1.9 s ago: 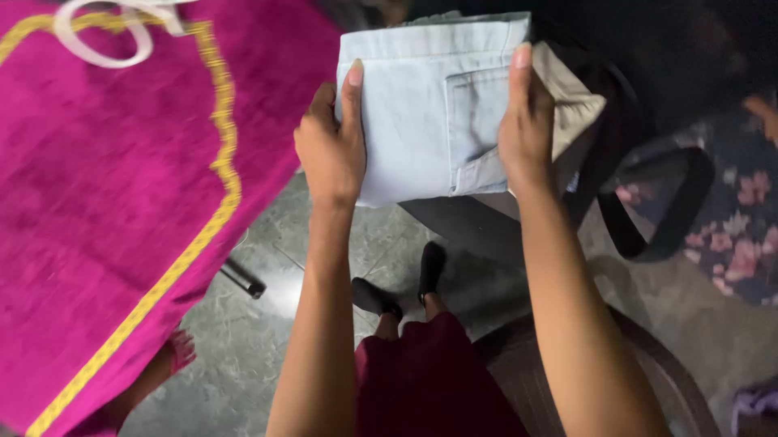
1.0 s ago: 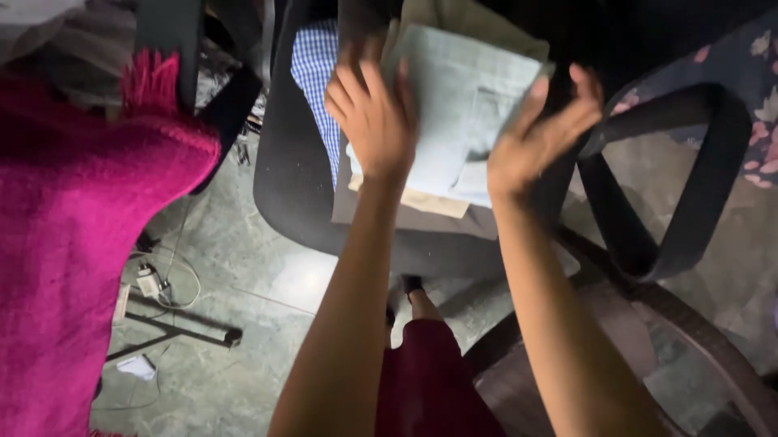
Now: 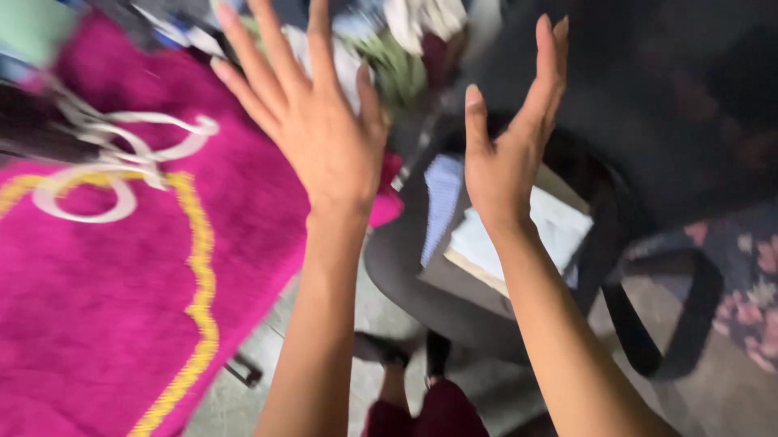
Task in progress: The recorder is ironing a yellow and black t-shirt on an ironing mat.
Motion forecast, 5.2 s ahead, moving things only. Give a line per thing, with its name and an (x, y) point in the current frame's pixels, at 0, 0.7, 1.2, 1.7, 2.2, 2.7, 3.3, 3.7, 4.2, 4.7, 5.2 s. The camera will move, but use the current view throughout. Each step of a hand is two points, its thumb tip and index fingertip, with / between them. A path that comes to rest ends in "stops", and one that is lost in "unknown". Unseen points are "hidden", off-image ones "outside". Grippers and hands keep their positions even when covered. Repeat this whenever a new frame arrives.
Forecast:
left hand: (365, 75)/(320, 5) outside outside outside (232, 41)/outside outside outside outside outside unknown
right hand: (470, 88)/(543, 42) outside outside outside outside outside outside outside outside outside unknown

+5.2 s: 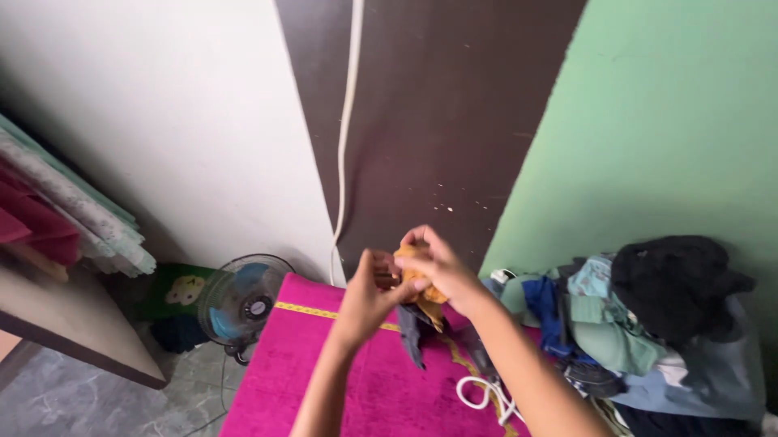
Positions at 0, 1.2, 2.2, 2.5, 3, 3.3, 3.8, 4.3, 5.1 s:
yellow and black t-shirt: (419, 297) (324, 317) (328, 340) (325, 314) (353, 282) (348, 312) (334, 306) (316, 347) (332, 306)
left hand: (416, 276)/(397, 264) (326, 263)/(326, 284) (300, 294)/(306, 293) (371, 330)/(376, 324) (413, 340)/(399, 308) (258, 294)/(286, 271) (287, 304)/(313, 291) (310, 323)/(333, 319) (218, 320)/(219, 333)
right hand: (402, 262)/(405, 244) (333, 294)/(350, 277) (394, 295)/(380, 290) (371, 299)/(355, 287) (377, 293)/(356, 290) (430, 300)/(405, 301) (395, 285)/(363, 298) (404, 266)/(366, 288) (430, 253)/(429, 243)

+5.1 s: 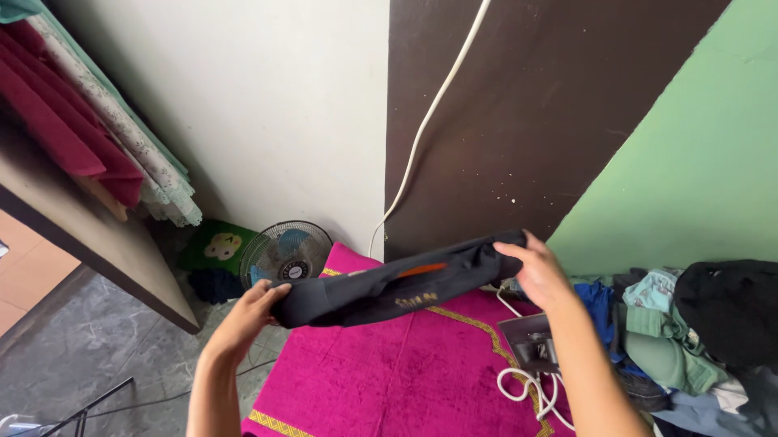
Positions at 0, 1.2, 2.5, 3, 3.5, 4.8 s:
yellow and black t-shirt: (401, 285) (385, 307) (380, 299) (384, 298) (373, 306) (394, 307)
dark iron with white cord: (532, 344) (532, 344) (522, 302) (550, 325) stops
left hand: (284, 285)/(284, 298) (324, 356)/(300, 343) (368, 353)/(363, 338) (384, 357)/(385, 343) (405, 329)/(417, 337) (386, 278)/(381, 240)
right hand: (500, 244)/(498, 234) (470, 334)/(478, 324) (510, 311)/(541, 321) (469, 348)/(483, 336) (423, 341)/(431, 341) (438, 299)/(429, 281)

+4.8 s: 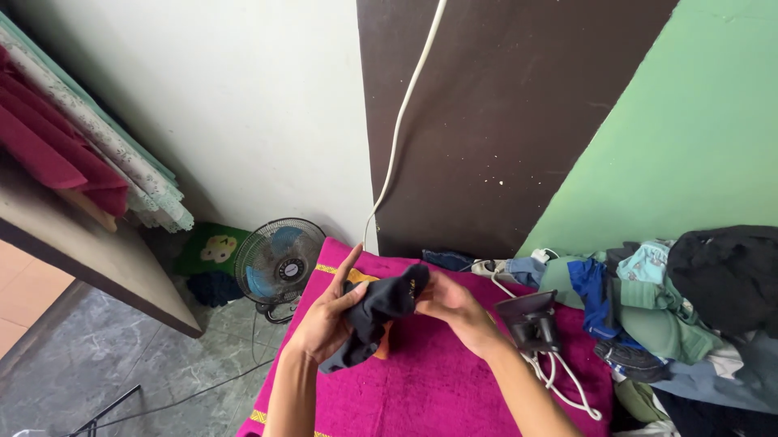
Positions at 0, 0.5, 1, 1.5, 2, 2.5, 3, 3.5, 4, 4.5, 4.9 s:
yellow and black t-shirt: (374, 313) (395, 320) (399, 319) (466, 307) (387, 323) (398, 322) (360, 322) (355, 319) (383, 308) (403, 297) (387, 279)
left hand: (363, 286)/(358, 246) (406, 291)/(394, 260) (396, 278)/(382, 249) (447, 374)/(437, 355) (400, 294)/(400, 310) (372, 309)/(352, 320) (319, 302)/(306, 303) (413, 393)/(373, 343) (320, 307)/(322, 272) (324, 294)/(321, 284) (278, 248)/(276, 252)
right hand: (417, 302)/(409, 283) (418, 287)/(414, 285) (429, 304)/(418, 297) (466, 152)/(453, 164) (457, 307)/(447, 313) (458, 289)/(443, 283) (424, 306)/(427, 289) (411, 348)/(413, 344) (446, 255)/(443, 246) (478, 213)/(466, 215) (472, 255)/(472, 239)

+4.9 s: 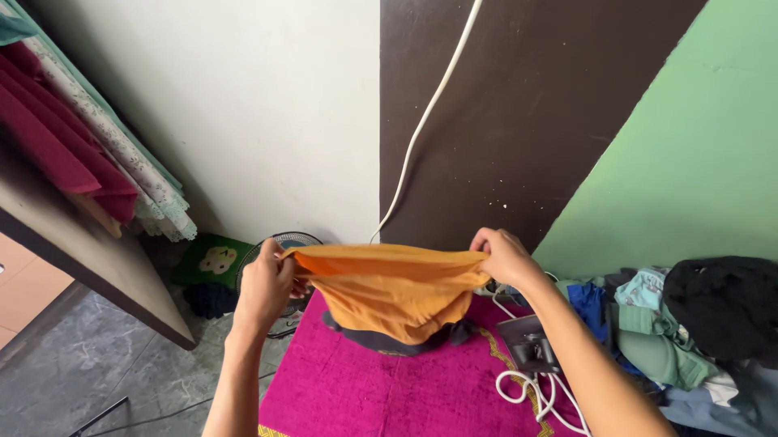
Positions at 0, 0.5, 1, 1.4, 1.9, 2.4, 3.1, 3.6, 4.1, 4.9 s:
yellow and black t-shirt: (391, 291) (380, 277) (386, 297) (367, 217) (382, 318) (380, 321) (379, 311) stops
dark iron with white cord: (529, 344) (529, 344) (529, 344) (529, 344) (529, 344) (529, 344) (499, 293) (387, 329) (369, 294) (335, 293)
left hand: (288, 255)/(286, 258) (256, 247)/(277, 244) (268, 258)/(291, 259) (246, 226)/(266, 203) (317, 386)/(317, 388) (312, 403)/(316, 402) (329, 370)/(311, 372) (320, 353)/(313, 360) (317, 353)/(309, 363) (320, 397)/(311, 396)
right hand: (477, 272)/(477, 256) (483, 236)/(477, 231) (485, 236)/(486, 230) (475, 187)/(478, 184) (479, 374)/(468, 359) (475, 379)/(470, 371) (510, 298)/(523, 298) (367, 338)/(386, 328) (363, 296)/(382, 288) (323, 294)/(339, 284)

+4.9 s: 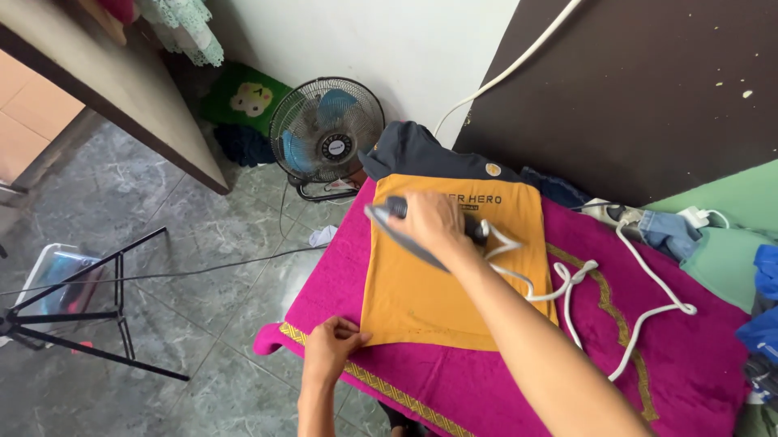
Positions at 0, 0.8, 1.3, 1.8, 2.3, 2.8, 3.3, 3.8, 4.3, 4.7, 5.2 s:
dark iron with white cord: (423, 231) (412, 323) (531, 314) (569, 214) (544, 285) (552, 261) (548, 222) (480, 254) (431, 247) (414, 209) (415, 204)
left hand: (365, 336)/(355, 333) (283, 319)/(277, 320) (403, 277)/(385, 246) (396, 282)/(383, 250) (387, 281)/(373, 252) (384, 282)/(367, 253) (380, 282)/(365, 254) (353, 285)/(329, 262) (340, 287)/(314, 270) (339, 288)/(314, 270) (338, 289)/(307, 278)
right hand: (384, 217)/(405, 205) (375, 341)/(389, 320) (483, 314)/(502, 308) (508, 213)/(529, 195) (480, 300)/(500, 289) (495, 262)/(519, 256) (494, 221)/(518, 210) (435, 266)/(454, 253) (397, 260)/(415, 241) (383, 202)/(403, 191) (381, 195)/(400, 187)

